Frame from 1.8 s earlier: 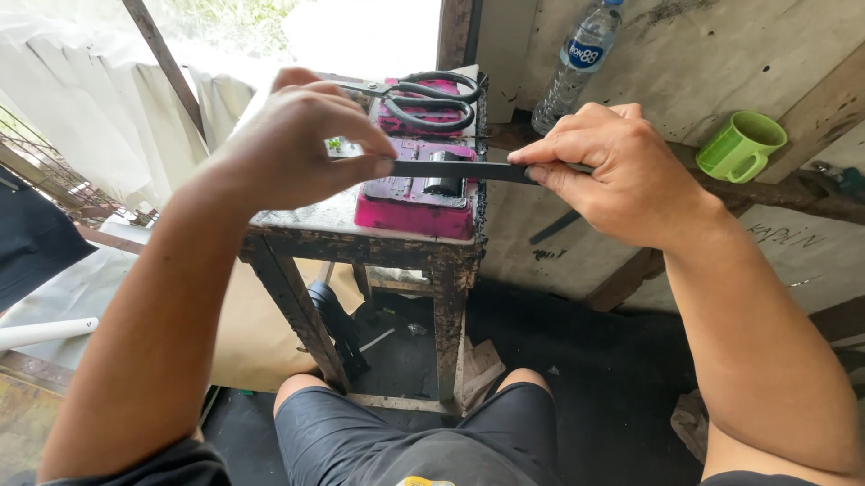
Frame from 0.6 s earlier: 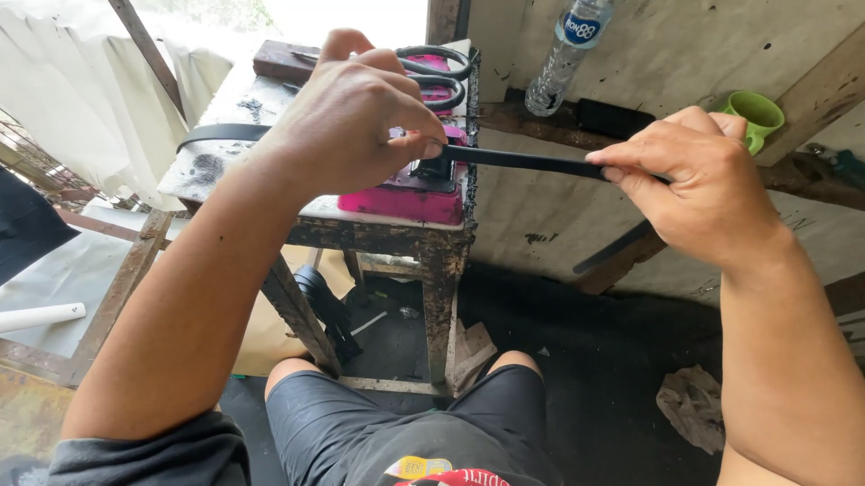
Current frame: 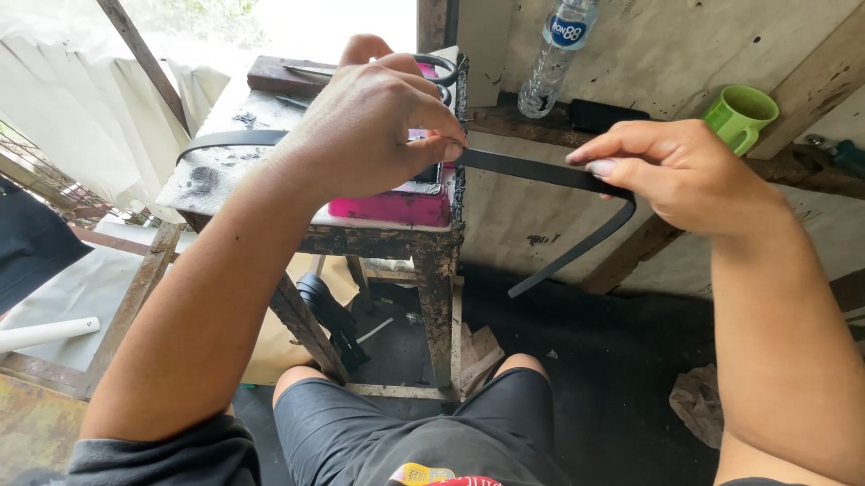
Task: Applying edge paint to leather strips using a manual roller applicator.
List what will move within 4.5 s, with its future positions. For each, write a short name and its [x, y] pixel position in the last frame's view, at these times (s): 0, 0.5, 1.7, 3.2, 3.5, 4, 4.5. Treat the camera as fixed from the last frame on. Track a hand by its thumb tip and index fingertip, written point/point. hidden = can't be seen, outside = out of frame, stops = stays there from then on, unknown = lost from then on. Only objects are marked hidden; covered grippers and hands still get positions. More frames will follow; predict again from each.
black leather strip: [487, 161] [461, 156] [479, 161] [446, 154] [429, 147] [449, 154] [519, 159]
left hand: [460, 145]/[460, 149] [422, 150]/[422, 143] [415, 154]/[413, 154] [339, 154]/[339, 149] [302, 145]/[301, 144] [334, 151]/[330, 154] [422, 151]/[422, 154]
right hand: [598, 164]/[572, 161] [522, 156]/[502, 146] [574, 166]/[558, 161] [509, 152]/[488, 147] [488, 147]/[462, 143] [510, 153]/[486, 151] [590, 157]/[571, 153]

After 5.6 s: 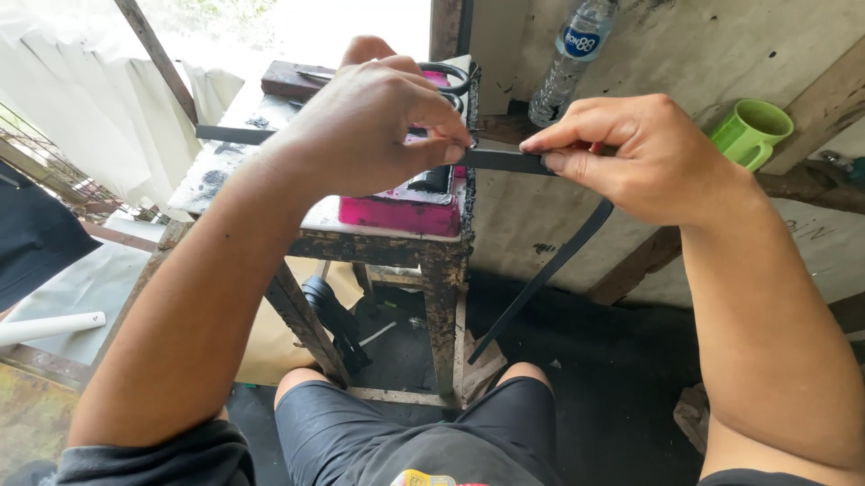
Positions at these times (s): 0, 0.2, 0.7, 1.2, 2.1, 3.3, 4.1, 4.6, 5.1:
black leather strip: [520, 162] [510, 160] [468, 161] [529, 167] [623, 176] [470, 160] [549, 169] [584, 173] [619, 174]
left hand: [463, 150]/[463, 150] [399, 151]/[398, 150] [337, 152]/[337, 157] [413, 162]/[411, 160] [490, 140]/[485, 147] [314, 147]/[315, 153] [396, 159]/[397, 159] [421, 161]/[416, 161] [443, 167]/[438, 166]
right hand: [550, 160]/[526, 148] [542, 159]/[523, 148] [508, 161]/[485, 153] [571, 164]/[556, 160] [606, 143]/[573, 152] [510, 162]/[485, 153] [580, 167]/[560, 162] [626, 172]/[606, 172] [663, 172]/[650, 169]

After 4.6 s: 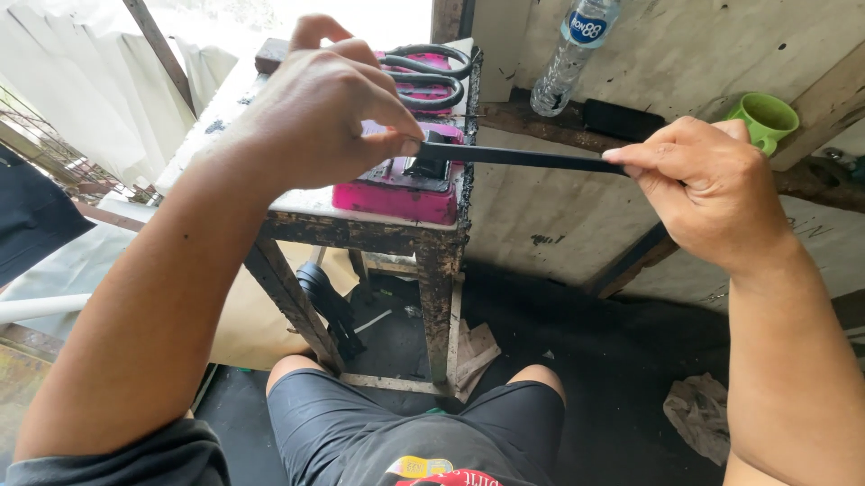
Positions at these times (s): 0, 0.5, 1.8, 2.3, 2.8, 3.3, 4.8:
black leather strip: [588, 163] [624, 165] [735, 169] [769, 180] [671, 209] [710, 215] outside
left hand: [421, 146]/[417, 146] [444, 152]/[439, 152] [510, 140]/[514, 139] [509, 99]/[504, 103] [606, 75]/[608, 72] [747, 69]/[731, 80] unknown
right hand: [630, 164]/[610, 162] [669, 164]/[655, 162] [805, 160]/[782, 147] [780, 174]/[757, 166] [659, 220]/[641, 218] [754, 115]/[720, 99] outside

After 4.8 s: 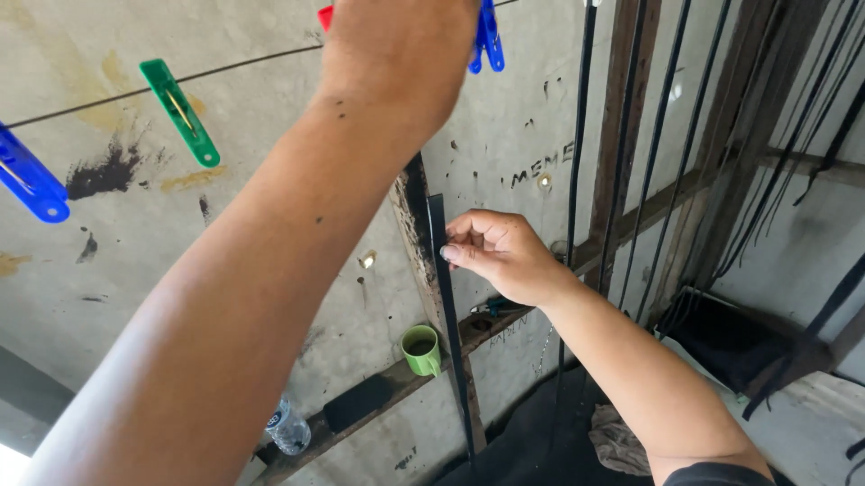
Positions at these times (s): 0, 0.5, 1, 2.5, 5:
black leather strip: [453, 324] [462, 302] [466, 281] [479, 241] [517, 232]
blue clothespin: [492, 35] [492, 35] [492, 35] [481, 14] hidden
blue clothespin: [476, 49] hidden hidden [260, 103] [260, 103]
left hand: [421, 55]/[445, 31] [485, 22]/[454, 2] [379, 33]/[340, 11] [296, 59]/[279, 42] unknown
right hand: [449, 250]/[441, 245] [453, 212]/[454, 204] [458, 188]/[455, 179] [475, 121]/[466, 109] [510, 342]/[515, 315]

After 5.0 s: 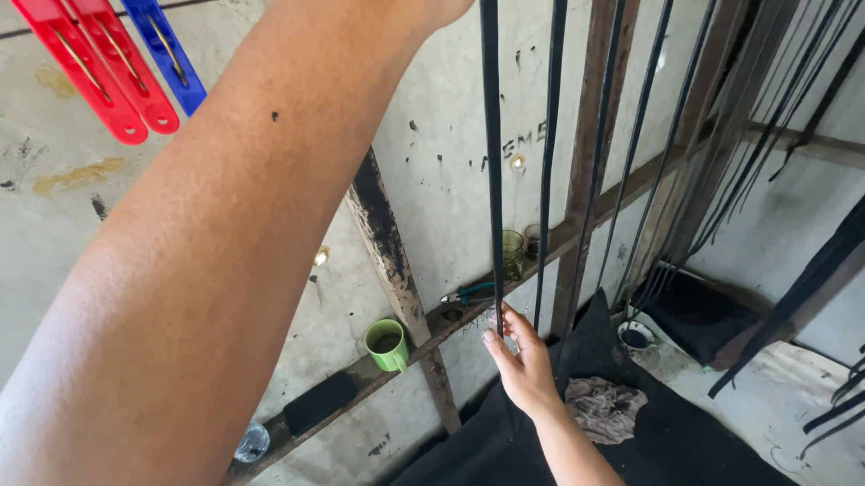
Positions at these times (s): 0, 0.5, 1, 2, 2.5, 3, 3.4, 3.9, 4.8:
black leather strip: [496, 216] [509, 237] [530, 223] [570, 266] stops
right hand: [488, 335]/[494, 304] [511, 345]/[513, 319] [522, 344]/[523, 325] [542, 404]/[532, 389] [456, 458]/[445, 462] outside outside outside outside

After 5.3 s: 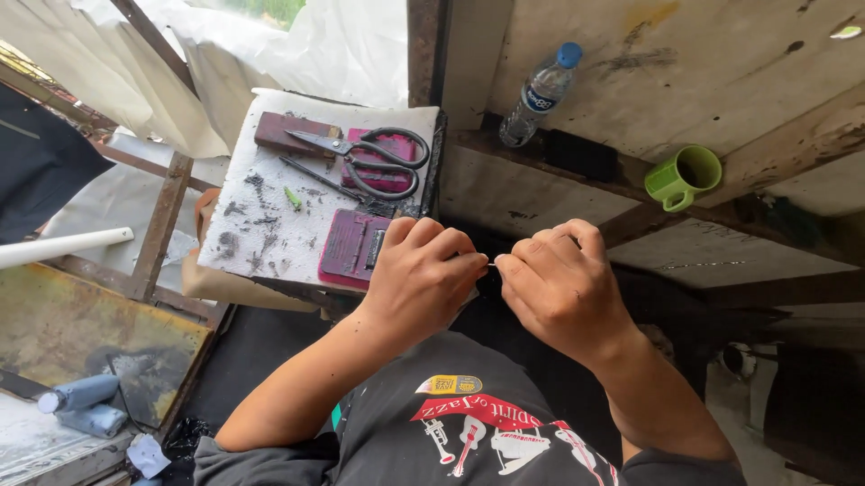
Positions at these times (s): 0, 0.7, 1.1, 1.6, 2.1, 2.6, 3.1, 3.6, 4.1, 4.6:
black leather strip: outside outside outside outside outside outside outside outside [863, 292] [848, 301]
thin metal applicator pin: [491, 263] [447, 231] [403, 242] [447, 277] [690, 396] [696, 454] [681, 455] [720, 415] [736, 344] [713, 323]
left hand: [478, 260]/[480, 264] [423, 222]/[416, 196] [303, 225]/[299, 212] [324, 243]/[318, 236] [635, 287]/[640, 280] [732, 281]/[734, 283] [743, 308]/[738, 314] [702, 320]/[703, 319] [651, 296]/[654, 299] [639, 302]/[640, 309]
right hand: [503, 262]/[507, 270] [457, 246]/[456, 226] [428, 249]/[418, 247] [455, 282]/[450, 278] [683, 413]/[688, 406] [682, 465]/[690, 460] [672, 471]/[676, 460] [703, 428]/[714, 423] [720, 357]/[731, 352] [714, 335]/[715, 329]

